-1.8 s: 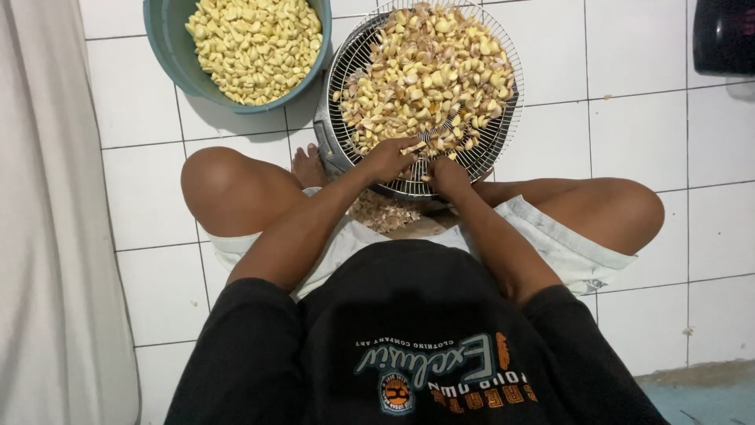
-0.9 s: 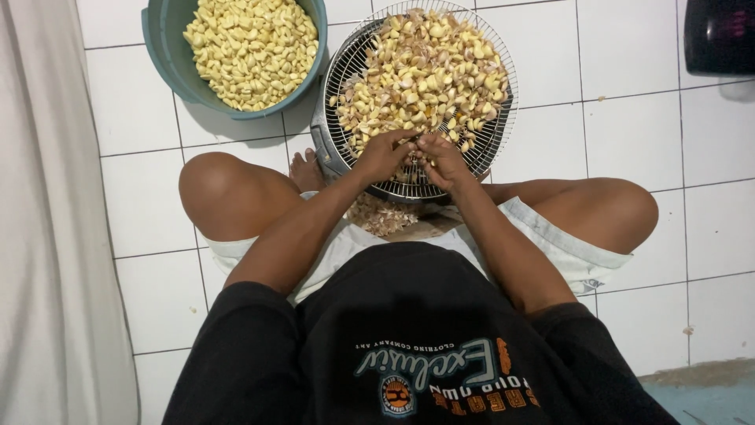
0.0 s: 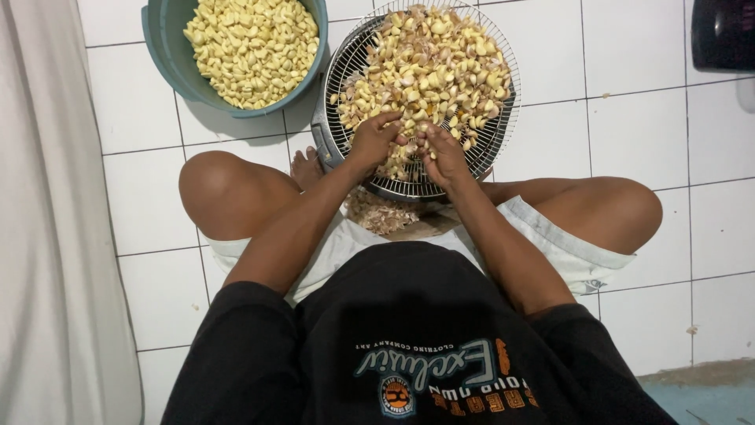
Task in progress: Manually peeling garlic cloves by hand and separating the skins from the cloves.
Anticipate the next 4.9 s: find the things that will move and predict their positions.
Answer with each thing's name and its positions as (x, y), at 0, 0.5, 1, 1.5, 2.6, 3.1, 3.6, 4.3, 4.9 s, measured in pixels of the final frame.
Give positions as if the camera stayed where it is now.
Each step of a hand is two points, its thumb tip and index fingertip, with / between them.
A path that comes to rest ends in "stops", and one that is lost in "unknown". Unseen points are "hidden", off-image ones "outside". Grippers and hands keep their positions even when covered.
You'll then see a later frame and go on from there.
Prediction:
small knife with brown handle: (392, 124) (405, 133) (405, 132) (406, 133) (400, 127) (400, 128) (411, 145) (399, 133) (392, 155)
handful of garlic cloves: (428, 149) (426, 148) (430, 150) (430, 152) (432, 145) (434, 145) (428, 146) (431, 144) (403, 148)
left hand: (396, 124)/(399, 114) (415, 137)/(418, 122) (416, 136)/(421, 121) (417, 140)/(422, 125) (411, 133)/(411, 117) (410, 132)/(409, 124) (421, 155)/(425, 138) (411, 128)/(403, 150) (400, 121)/(404, 127)
right hand: (429, 128)/(423, 123) (424, 128)/(426, 126) (426, 125)/(426, 126) (423, 130)/(427, 130) (426, 133)/(430, 116) (432, 130)/(431, 120) (448, 117)/(419, 112) (443, 121)/(421, 116) (445, 124)/(409, 111)

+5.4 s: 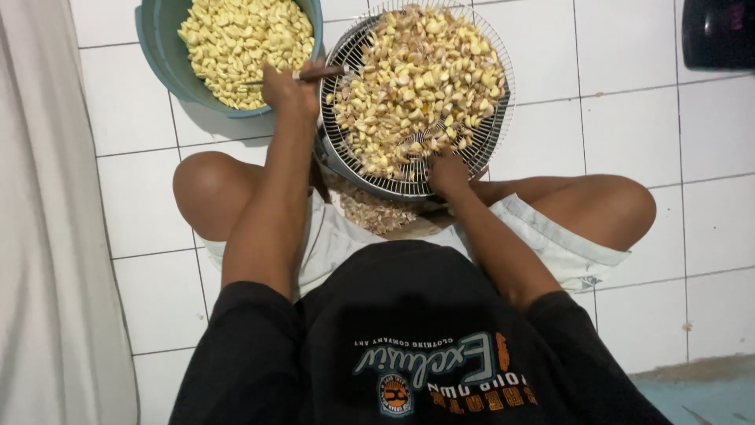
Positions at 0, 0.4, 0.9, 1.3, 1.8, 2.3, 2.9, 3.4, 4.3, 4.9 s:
small knife with brown handle: (301, 77) (386, 170) (413, 145) (415, 144) (413, 139) (399, 128) (339, 118) (412, 144) (395, 124) (416, 141)
left hand: (263, 70)/(277, 76) (393, 123)/(378, 117) (413, 147)/(413, 128) (421, 148)/(424, 121) (423, 146)/(423, 117) (403, 130)/(406, 114) (311, 78)/(318, 72) (424, 156)/(416, 139) (408, 130)/(407, 131) (423, 147)/(425, 121)
right hand: (432, 175)/(428, 158) (434, 174)/(439, 168) (430, 130)/(428, 121) (431, 123)/(429, 119) (429, 123)/(429, 122) (423, 126)/(426, 126) (416, 138)/(412, 121) (437, 117)/(413, 112) (410, 134)/(410, 118) (430, 127)/(424, 121)

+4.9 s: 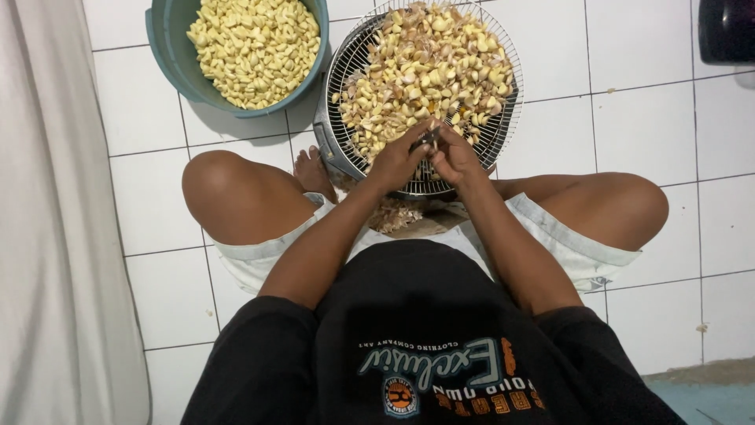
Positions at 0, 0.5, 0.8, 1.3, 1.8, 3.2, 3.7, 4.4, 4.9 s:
small knife with brown handle: (421, 142) (428, 139) (411, 131) (424, 141) (426, 138) (409, 147) stops
left hand: (428, 148)/(431, 121) (427, 145)/(433, 125) (417, 133)/(422, 117) (425, 148)/(427, 125) (425, 143)/(428, 124) (424, 137)/(424, 113) (417, 133)/(422, 119) (410, 127)/(415, 115) (418, 132)/(423, 121)
right hand: (436, 127)/(431, 121) (434, 128)/(434, 130) (429, 128)/(425, 125) (432, 130)/(430, 125) (430, 134)/(431, 130) (431, 127)/(434, 116) (439, 125)/(438, 116) (448, 116)/(443, 108) (434, 120)/(431, 121)

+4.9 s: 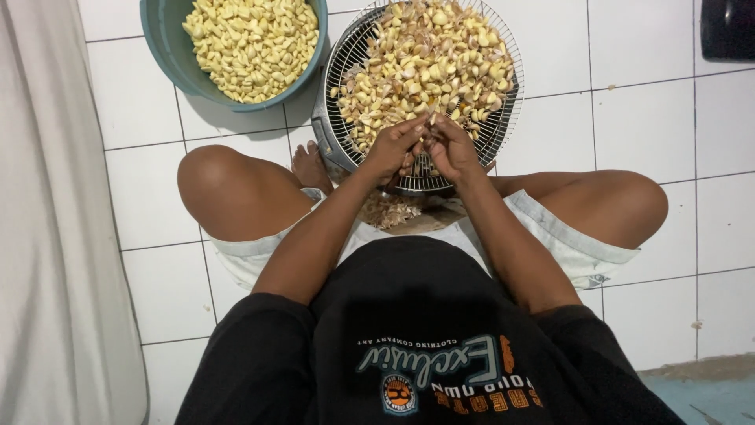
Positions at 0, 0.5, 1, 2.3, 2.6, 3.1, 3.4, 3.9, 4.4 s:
small knife with brown handle: (408, 149) (408, 145) (403, 132) (411, 146) (409, 147) (403, 151) stops
right hand: (434, 116)/(431, 116) (436, 118)/(429, 111) (449, 112)/(440, 100) (431, 121)/(434, 117) (437, 116)/(430, 115) (427, 128)/(429, 108) (425, 126)/(432, 104) (438, 116)/(436, 111) (425, 130)/(422, 109)

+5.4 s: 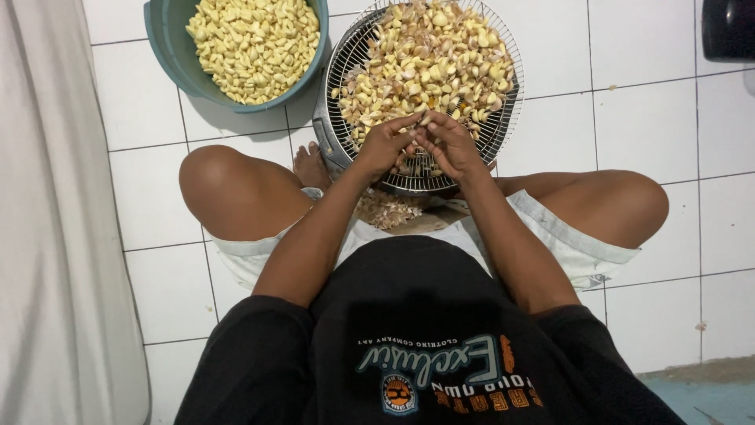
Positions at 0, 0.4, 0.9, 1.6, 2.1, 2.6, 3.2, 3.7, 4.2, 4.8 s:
small knife with brown handle: (403, 139) (397, 141) (402, 150) (403, 154) (404, 154) (405, 149) (407, 153) (405, 154) (406, 144) (400, 158)

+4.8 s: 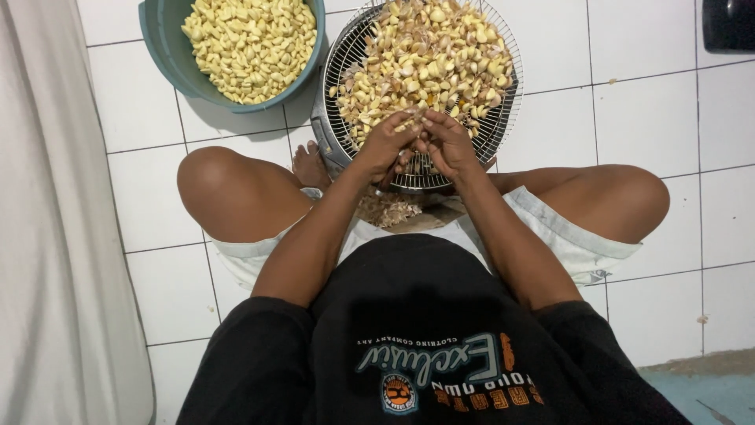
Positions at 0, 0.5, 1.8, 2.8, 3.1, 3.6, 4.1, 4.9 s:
small knife with brown handle: (399, 156) (404, 155) hidden (412, 147) (404, 133) (409, 138) (409, 138) (396, 128)
small bunch of garlic cloves: (418, 122) (434, 123) hidden hidden hidden hidden hidden hidden
garlic clove: hidden hidden hidden (427, 149) (421, 141) (426, 135) stops
left hand: (415, 125)/(416, 112) (422, 132)/(426, 121) (400, 174)/(412, 158) (420, 150)/(424, 128) (410, 136)/(411, 123) (417, 140)/(420, 127) (417, 141)/(420, 126) (403, 126)/(401, 112)
right hand: (423, 123)/(425, 112) (428, 118)/(426, 114) (437, 173)/(438, 169) (421, 136)/(421, 132) (419, 132)/(418, 125) (428, 128)/(429, 122) (429, 127)/(429, 122) (423, 135)/(428, 118)

